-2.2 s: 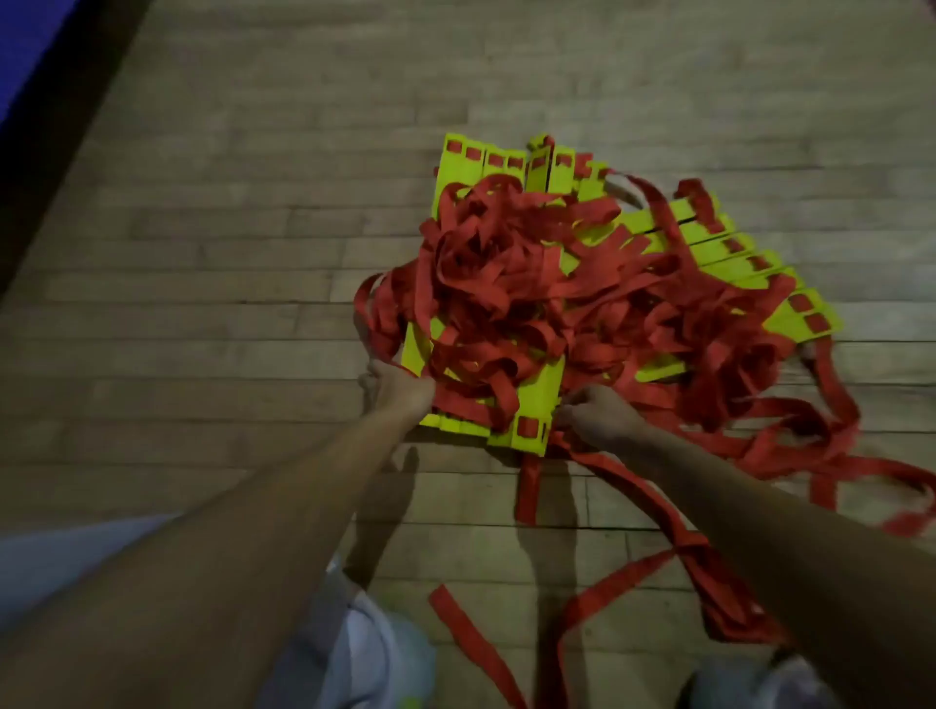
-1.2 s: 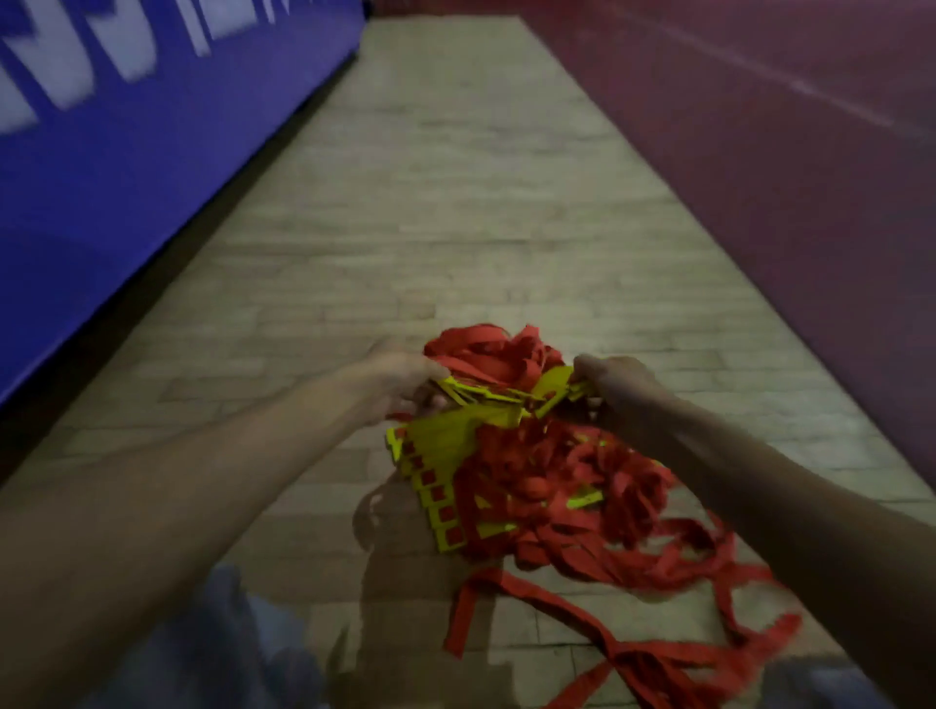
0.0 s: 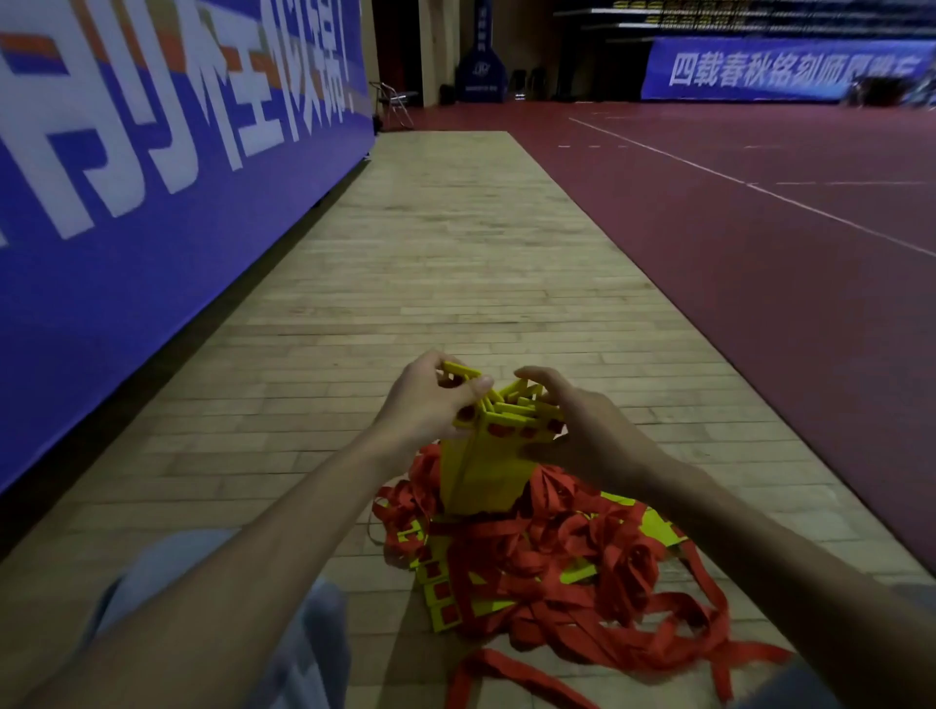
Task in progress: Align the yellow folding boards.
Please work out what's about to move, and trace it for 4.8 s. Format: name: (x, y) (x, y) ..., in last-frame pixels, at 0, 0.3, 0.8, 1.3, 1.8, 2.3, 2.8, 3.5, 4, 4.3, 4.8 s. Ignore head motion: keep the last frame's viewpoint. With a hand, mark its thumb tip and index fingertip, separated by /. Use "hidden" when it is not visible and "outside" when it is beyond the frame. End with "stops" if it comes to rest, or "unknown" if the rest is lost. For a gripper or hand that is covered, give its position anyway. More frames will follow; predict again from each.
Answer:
yellow folding boards: (490, 446) (494, 448) (515, 495) (538, 488) (541, 490) (536, 491) (517, 505) (517, 519) (510, 522) stops
left hand: (487, 377)/(471, 375) (525, 399)/(484, 365) (519, 400)/(514, 357) (479, 382)/(511, 335) (463, 415)/(514, 391) (500, 400)/(500, 336) (521, 412)/(503, 365) (532, 453)/(517, 400) (509, 436)/(524, 403) (492, 411)/(482, 393) (501, 411)/(522, 375)
right hand: (520, 451)/(511, 370) (525, 416)/(533, 384) (530, 418)/(545, 376) (605, 376)/(607, 355) (624, 384)/(596, 346) (580, 377)/(616, 369) (567, 384)/(575, 373) (550, 409)/(570, 391) (532, 424)/(547, 402) (546, 416)/(543, 380) (538, 423)/(530, 402)

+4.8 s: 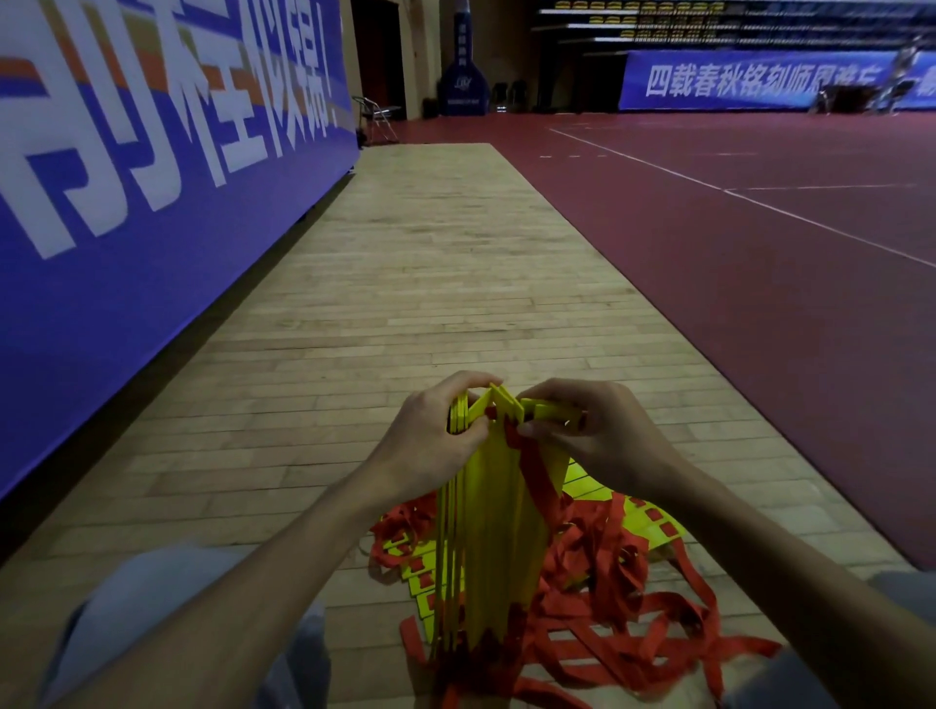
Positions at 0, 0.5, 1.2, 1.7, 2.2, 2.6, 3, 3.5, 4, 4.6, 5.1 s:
yellow folding boards: (490, 526) (486, 532) (483, 523) (487, 521) (481, 525) (481, 531) (473, 535) (468, 521) (470, 523) (478, 523) (461, 522)
left hand: (486, 417)/(505, 382) (506, 443)/(515, 399) (494, 440)/(501, 399) (507, 441)/(497, 396) (487, 431)/(494, 398) (482, 431)/(507, 415) (488, 465)/(506, 431) (477, 410)/(496, 387) (473, 420)/(488, 404) (497, 435)/(505, 364) (494, 413)/(484, 376)
right hand: (522, 428)/(513, 408) (515, 438)/(508, 412) (536, 426)/(536, 425) (539, 427)/(545, 419) (510, 435)/(520, 422) (528, 429)/(533, 428) (496, 433)/(520, 444) (483, 439)/(516, 406) (493, 426)/(510, 407) (499, 424)/(501, 381) (485, 472)/(508, 400)

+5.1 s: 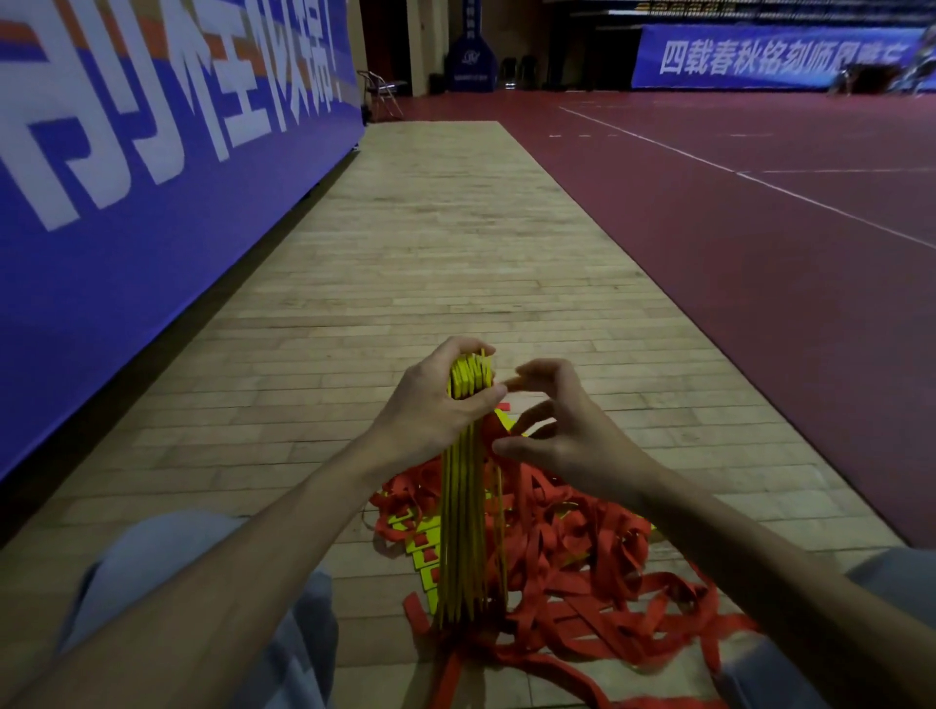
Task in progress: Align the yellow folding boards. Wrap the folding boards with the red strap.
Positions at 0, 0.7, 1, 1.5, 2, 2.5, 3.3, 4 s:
yellow folding boards: (468, 494) (466, 439) (494, 451) (616, 353) (535, 324) (448, 321) (469, 325) (439, 336)
long red strap: (563, 553) (563, 553) (563, 553) (563, 553) (653, 369) (499, 432) (530, 444) (556, 421)
left hand: (502, 388)/(493, 351) (515, 314)/(484, 262) (552, 313)/(522, 272) (615, 480)/(581, 403) (547, 390)/(534, 370) (486, 322)/(485, 326) (505, 342)/(513, 331) (474, 340)/(475, 336)
right hand: (493, 446)/(517, 375) (450, 478)/(457, 377) (455, 450)/(484, 418) (611, 274)/(633, 282) (619, 273)/(610, 286) (429, 500)/(441, 427) (485, 470)/(534, 494) (536, 467)/(571, 465)

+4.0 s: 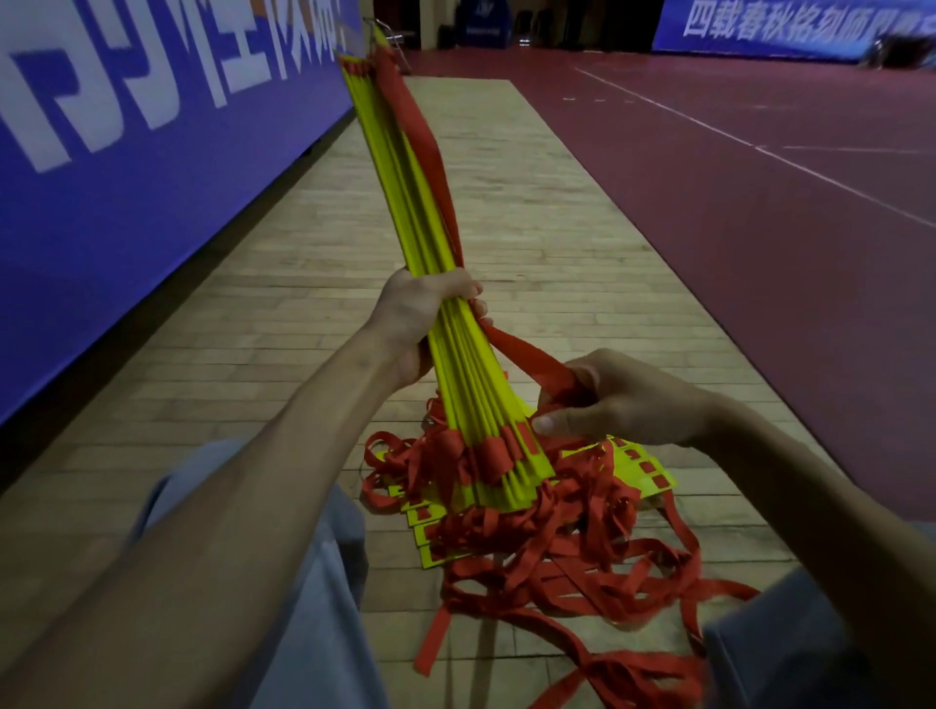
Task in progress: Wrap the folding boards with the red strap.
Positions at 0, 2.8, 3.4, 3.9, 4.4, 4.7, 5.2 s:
yellow folding boards: (442, 292) (542, 425) (549, 436) (487, 441) (549, 424) (583, 432) (511, 420)
long red strap: (556, 383) (586, 444) (609, 399) (595, 383) (610, 385) (633, 366) (624, 353)
left hand: (477, 299)/(478, 294) (595, 397)/(544, 309) (604, 395)/(594, 380) (569, 378)/(529, 341) (621, 385)/(582, 298) (640, 401)/(647, 362) (600, 365)/(573, 345)
right hand: (533, 427)/(569, 427) (545, 289)/(583, 343) (576, 289)/(586, 295) (575, 279)/(570, 340) (579, 275)/(621, 328) (649, 232)/(617, 284) (615, 268)/(606, 325)

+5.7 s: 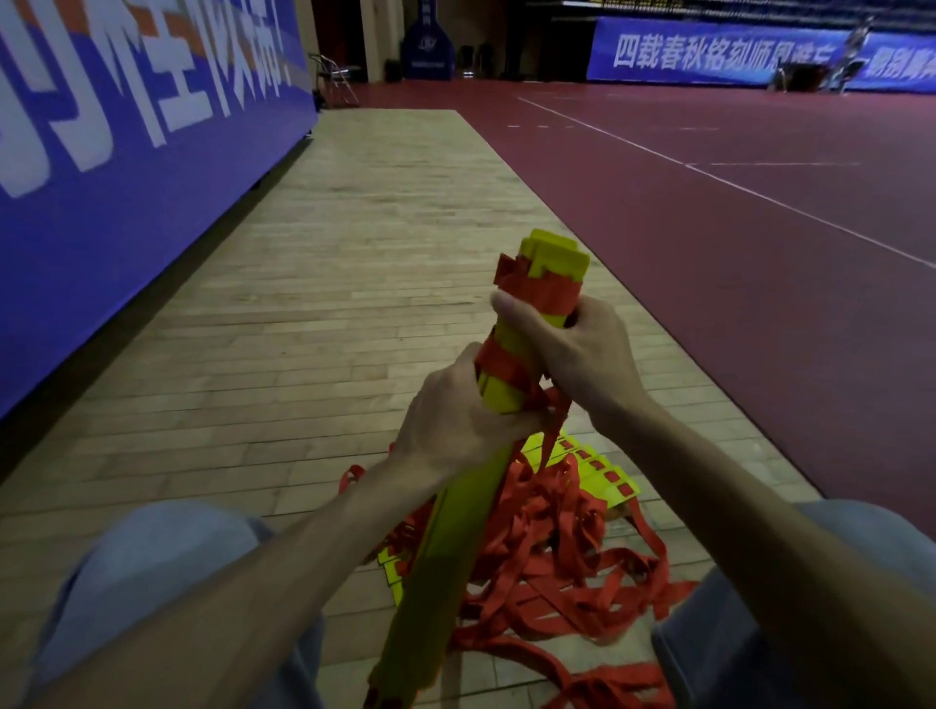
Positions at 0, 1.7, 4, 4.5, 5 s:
yellow folding boards: (480, 453) (458, 447) (476, 446) (441, 458) (503, 443)
long red strap: (550, 398) (543, 424) (581, 378) (538, 389) (544, 414)
left hand: (559, 412)/(512, 369) (503, 412)/(498, 347) (525, 423)/(516, 418) (512, 393)/(470, 376) (530, 416)/(495, 361)
right hand: (490, 292)/(509, 330) (464, 338)/(490, 343) (545, 315)/(554, 373) (495, 345)/(501, 369) (488, 328)/(510, 358)

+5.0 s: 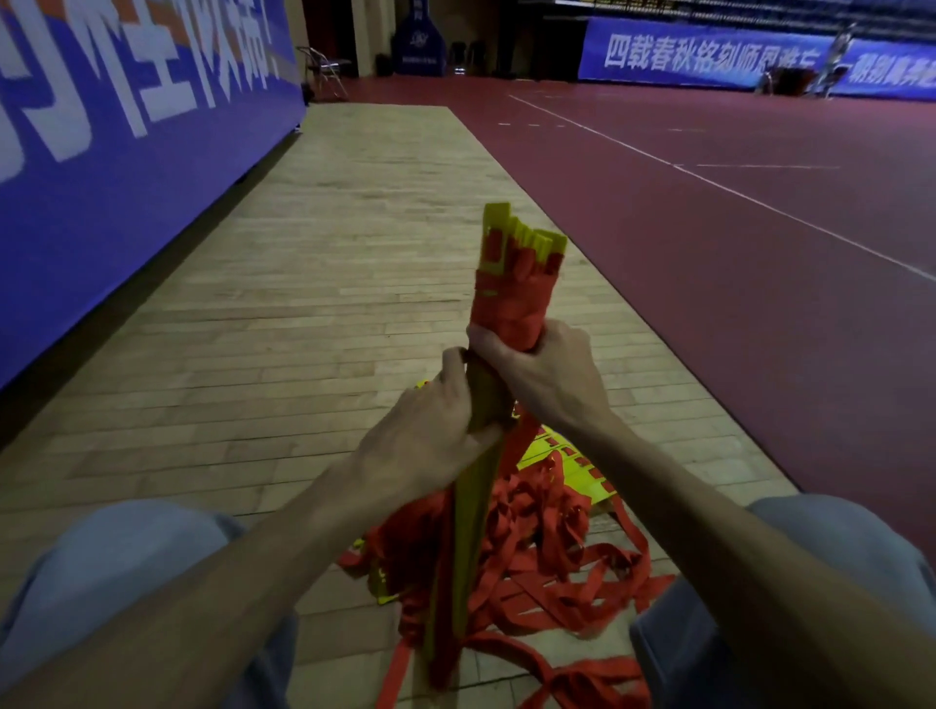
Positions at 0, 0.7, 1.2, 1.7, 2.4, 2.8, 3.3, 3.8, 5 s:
yellow folding boards: (483, 439) (493, 440) (425, 436) (483, 456) (410, 409) (468, 435) (519, 397) (416, 356) (426, 385)
long red strap: (524, 409) (555, 381) (532, 388) (539, 413) (518, 386) (514, 429) (569, 384) (518, 394) (525, 302)
left hand: (510, 411)/(476, 357) (544, 438)/(545, 428) (496, 401)/(439, 362) (531, 437)/(491, 365) (475, 390)/(449, 370) (501, 430)/(470, 351) (548, 409)/(557, 433) (459, 332)/(444, 341) (467, 353)/(450, 351)
right hand: (468, 324)/(490, 354) (523, 285)/(514, 343) (484, 321)/(495, 381) (489, 299)/(506, 358) (489, 328)/(493, 381) (459, 332)/(478, 381) (572, 246)/(533, 289) (503, 421)/(514, 416) (544, 278)/(534, 277)

